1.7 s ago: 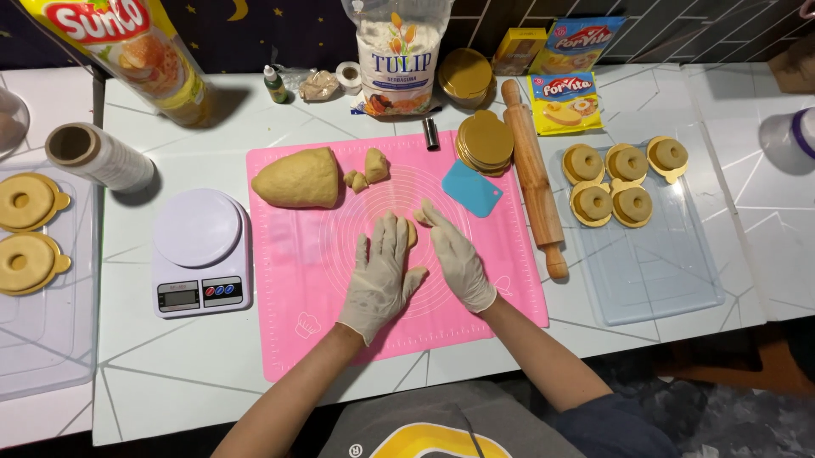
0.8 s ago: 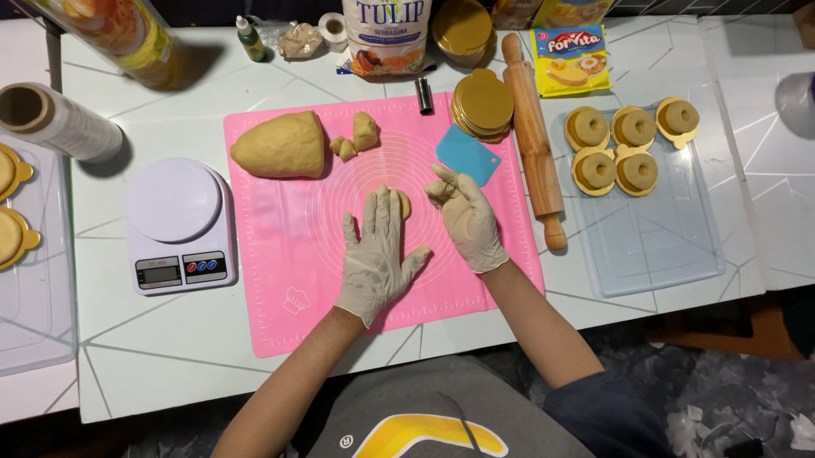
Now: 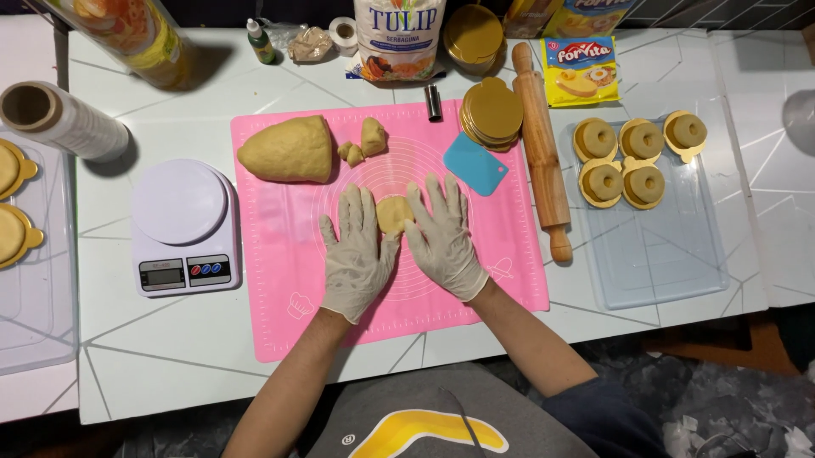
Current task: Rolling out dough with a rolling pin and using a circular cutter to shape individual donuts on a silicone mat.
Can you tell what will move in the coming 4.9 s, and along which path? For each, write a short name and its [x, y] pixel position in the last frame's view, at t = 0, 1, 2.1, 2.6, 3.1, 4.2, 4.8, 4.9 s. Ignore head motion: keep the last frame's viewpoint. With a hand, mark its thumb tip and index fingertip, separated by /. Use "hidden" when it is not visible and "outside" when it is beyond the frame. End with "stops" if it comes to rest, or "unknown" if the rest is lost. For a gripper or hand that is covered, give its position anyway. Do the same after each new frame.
left hand: [398, 234]/[370, 191] [385, 234]/[374, 190] [393, 225]/[384, 190] [369, 234]/[385, 192] [358, 234]/[364, 186] [360, 235]/[365, 187] [379, 234]/[384, 191] [382, 234]/[386, 192]
right hand: [407, 220]/[411, 183] [387, 236]/[387, 194] [405, 238]/[407, 198] [398, 261]/[400, 216] [385, 266]/[391, 215] [380, 265]/[376, 218] [393, 265]/[403, 213] [394, 266]/[407, 214]

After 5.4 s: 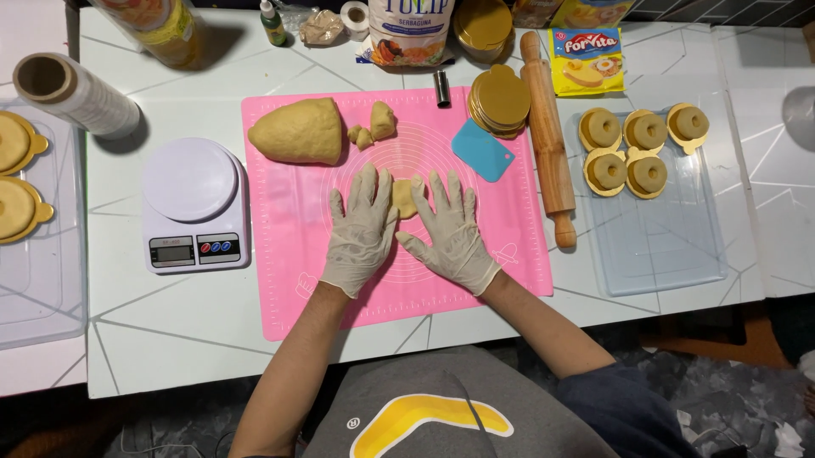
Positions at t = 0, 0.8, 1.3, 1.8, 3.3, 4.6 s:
left hand: [395, 212]/[389, 172] [395, 210]/[379, 174] [428, 232]/[414, 242] [408, 216]/[411, 221] [397, 216]/[397, 236] [400, 212]/[388, 173]
right hand: [398, 237]/[415, 182] [385, 224]/[390, 176] [435, 256]/[404, 180] [439, 256]/[400, 184] [424, 254]/[384, 197] [401, 227]/[412, 178]

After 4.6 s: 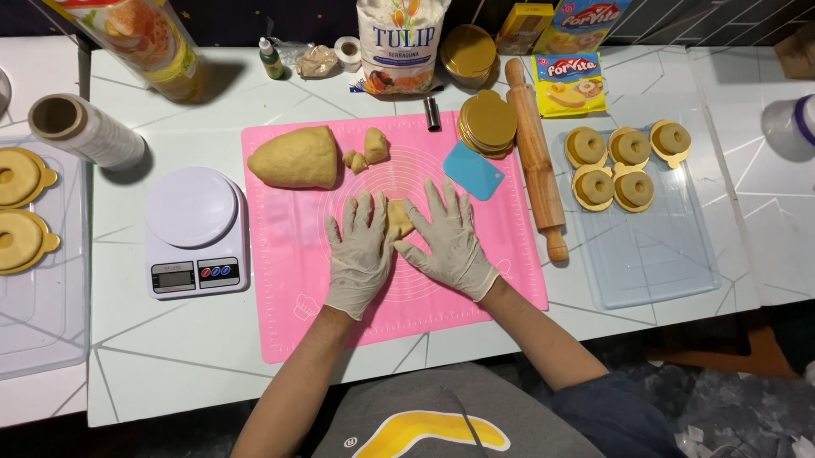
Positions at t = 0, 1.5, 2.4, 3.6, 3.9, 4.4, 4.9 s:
left hand: [395, 232]/[383, 195] [420, 259]/[392, 208] [422, 258]/[406, 206] [429, 265]/[413, 211] [423, 266]/[406, 218] [401, 244]/[376, 205] [391, 241]/[372, 199]
right hand: [396, 246]/[406, 199] [437, 246]/[440, 216] [435, 244]/[437, 215] [435, 244]/[435, 215] [436, 243]/[434, 215] [399, 236]/[399, 202] [391, 235]/[388, 203]

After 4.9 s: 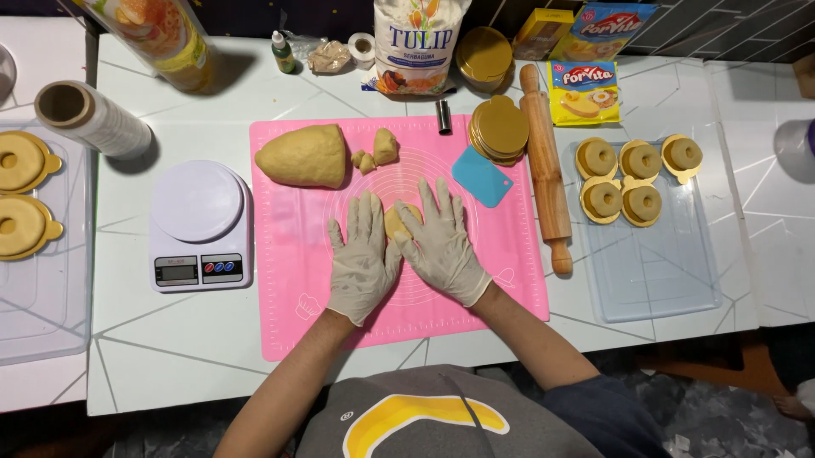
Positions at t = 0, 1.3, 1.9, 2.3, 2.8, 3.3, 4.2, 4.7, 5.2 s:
left hand: [396, 244]/[380, 201] [387, 251]/[379, 202] [373, 249]/[367, 201] [378, 252]/[373, 201] [385, 252]/[383, 202] [397, 256]/[398, 212] [398, 251]/[389, 208] [392, 250]/[378, 207] [396, 246]/[380, 206]
right hand: [396, 239]/[395, 206] [403, 261]/[410, 218] [380, 268]/[387, 221] [384, 266]/[388, 222] [403, 272]/[408, 228] [396, 275]/[404, 229] [397, 246]/[408, 203] [387, 244]/[393, 207] [396, 237]/[403, 198]

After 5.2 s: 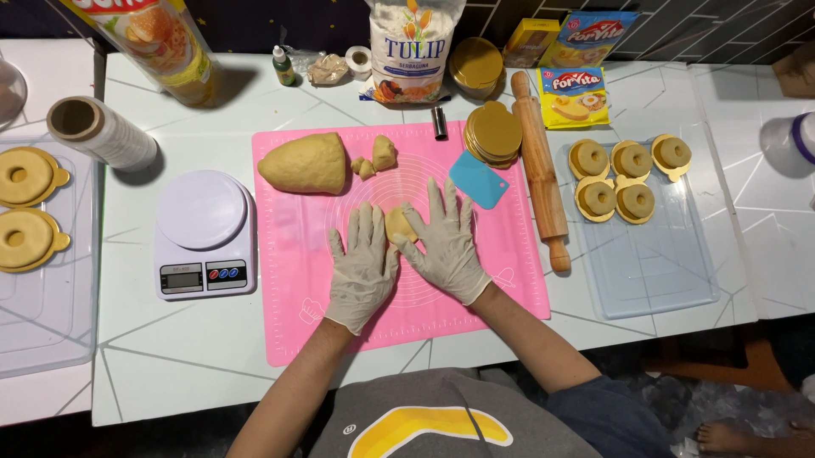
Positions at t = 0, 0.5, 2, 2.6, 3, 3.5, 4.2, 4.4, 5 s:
small metal tube cutter: [439, 123] [439, 123] [432, 116] [448, 195] [414, 216] [408, 219] [404, 220] stops
left hand: [397, 249]/[380, 210] [393, 249]/[380, 211] [410, 257]/[399, 216] [424, 266]/[412, 218] [372, 239]/[362, 203] [374, 239]/[363, 203] stops
right hand: [396, 239]/[402, 201] [404, 262]/[414, 213] [423, 121]/[438, 90] [427, 209]/[433, 190] [404, 229]/[406, 212] [406, 230]/[400, 210] [408, 230]/[413, 222] [410, 233]/[416, 226] [408, 238]/[412, 228]

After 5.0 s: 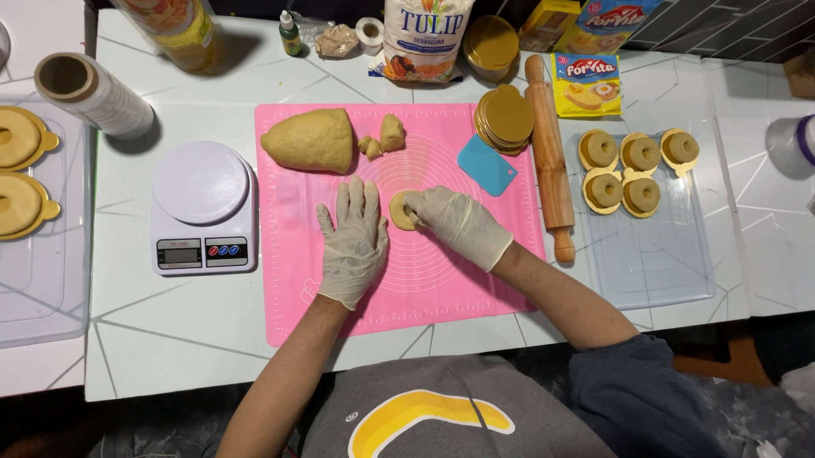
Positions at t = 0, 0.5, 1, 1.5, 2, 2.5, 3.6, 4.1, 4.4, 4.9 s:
small metal tube cutter: [410, 206] [408, 202] [411, 201] [438, 194] [401, 216] [407, 227] [445, 143] stops
left hand: [384, 222]/[373, 184] [384, 222]/[374, 185] [385, 223]/[373, 185] [403, 221]/[388, 186] [411, 226]/[396, 205] [417, 235]/[404, 210] [374, 149]/[377, 127] [406, 201]/[407, 181] [396, 205]/[395, 179] [401, 207]/[407, 186]
right hand: [413, 221]/[418, 211] [412, 217]/[415, 207] [409, 212]/[411, 200] [450, 192]/[441, 181] [413, 227]/[418, 206] [408, 236]/[402, 222] [462, 152]/[469, 143] [503, 154]/[524, 133] [481, 127]/[521, 96] [514, 117]/[519, 93]

